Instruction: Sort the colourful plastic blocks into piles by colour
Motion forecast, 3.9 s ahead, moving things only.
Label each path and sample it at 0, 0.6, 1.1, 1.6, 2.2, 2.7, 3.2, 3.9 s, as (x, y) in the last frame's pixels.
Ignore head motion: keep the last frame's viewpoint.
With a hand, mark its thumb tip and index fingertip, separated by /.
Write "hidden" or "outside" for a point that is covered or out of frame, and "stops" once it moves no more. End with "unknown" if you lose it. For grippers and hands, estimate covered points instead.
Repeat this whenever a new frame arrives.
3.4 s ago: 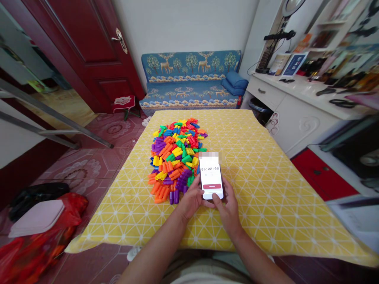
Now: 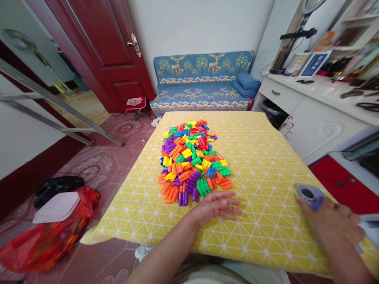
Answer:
lavender smartphone: (324, 213) (310, 200) stops
heap of colourful plastic blocks: (192, 161) (188, 161) (191, 167) (189, 167) (192, 167) (191, 166) (191, 168) (193, 171)
left hand: (228, 204)/(236, 196) (164, 166)/(162, 157) (160, 149)/(158, 145) (177, 143)/(175, 138) (188, 145)/(194, 138) (172, 128)/(171, 126) unknown
right hand: (301, 195)/(326, 199) (207, 160)/(213, 151) (227, 148)/(227, 143) (203, 144)/(205, 140) (217, 130)/(209, 131) (200, 118)/(199, 118) (190, 125)/(188, 123) (228, 153)/(232, 145)

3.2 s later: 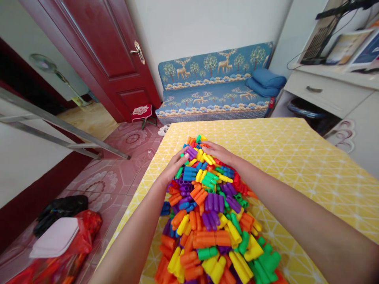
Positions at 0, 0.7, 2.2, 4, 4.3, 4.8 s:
heap of colourful plastic blocks: (207, 213) (211, 222) (209, 228) (206, 218) (209, 223) (203, 216)
right hand: (202, 147)/(200, 142) (272, 201)/(273, 180) outside/(277, 252) (211, 197)/(214, 173) outside/(263, 250) (199, 265)/(204, 223)

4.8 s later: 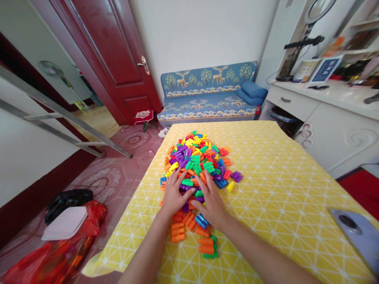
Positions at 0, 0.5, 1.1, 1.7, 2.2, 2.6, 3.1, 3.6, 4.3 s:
heap of colourful plastic blocks: (197, 180) (195, 179) (196, 183) (198, 184) (196, 184) (198, 189) stops
red plastic block: hidden hidden hidden hidden hidden hidden (227, 176) (239, 177) (256, 177)
left hand: (193, 189)/(188, 172) (171, 158)/(165, 154) (194, 151)/(190, 143) (178, 192)/(171, 174) (194, 179)/(190, 166) (193, 184)/(191, 174) (191, 183)/(190, 176) stops
right hand: (194, 201)/(196, 178) (224, 146)/(226, 146) (204, 148)/(206, 144) (232, 186)/(236, 170) (195, 188)/(199, 168) (224, 190)/(218, 181) (222, 177)/(223, 173) unknown

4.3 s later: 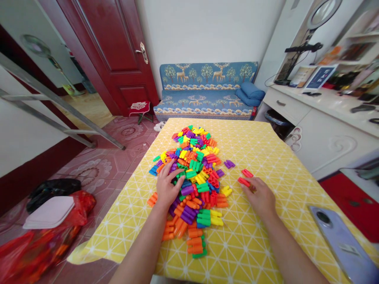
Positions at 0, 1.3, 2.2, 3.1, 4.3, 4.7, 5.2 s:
red plastic block: (247, 174) (246, 143) stops
red plastic block: (244, 182) (237, 181) (237, 180) (245, 146) stops
purple plastic block: (229, 164) (229, 164) (229, 164) (229, 164) (230, 167) (240, 170) (262, 161)
right hand: (242, 184)/(243, 180) (247, 148)/(246, 143) (236, 185)/(237, 176) (242, 154)/(242, 153) (230, 168)/(228, 162) (240, 177)/(236, 169) (257, 164)/(261, 156)

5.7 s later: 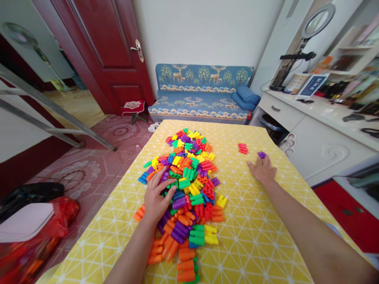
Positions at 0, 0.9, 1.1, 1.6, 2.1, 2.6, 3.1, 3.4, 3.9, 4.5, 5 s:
red plastic block: (242, 146) (242, 146) (241, 145) (231, 141) stops
red plastic block: (243, 151) (243, 151) (241, 149) (233, 146) stops
purple plastic block: (262, 155) (258, 146) (258, 146) (254, 145) (251, 143) stops
purple plastic block: (216, 181) (216, 181) (216, 181) (216, 181) (216, 181) (216, 181) (218, 182) (247, 172) (249, 167) (250, 147) (252, 148)
right hand: (249, 160)/(259, 157) (243, 153)/(251, 146) (238, 149)/(242, 144) (244, 145)/(248, 140) (241, 148)/(251, 144) (229, 171)/(231, 164) (219, 183)/(217, 180) (249, 169)/(252, 171) (240, 179)/(247, 169) (241, 155)/(249, 149) (230, 162)/(237, 155)

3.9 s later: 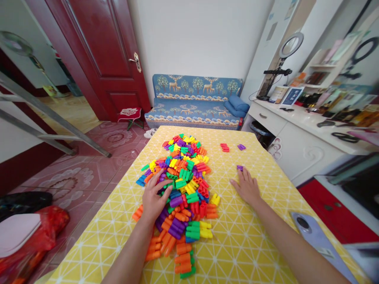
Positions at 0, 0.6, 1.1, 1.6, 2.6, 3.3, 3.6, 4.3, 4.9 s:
purple plastic block: (240, 168) (241, 151) stops
red plastic block: (201, 167) (201, 167) (201, 167) (202, 168) (216, 181) (215, 180) (214, 180) (222, 177) (225, 154)
right hand: (232, 180)/(238, 170) (233, 157)/(241, 152) (223, 164)/(230, 158) (202, 171)/(203, 164) (218, 182)/(218, 180) (216, 185)/(216, 176) (214, 184)/(215, 176) (220, 182)/(222, 175) (228, 155)/(229, 156)

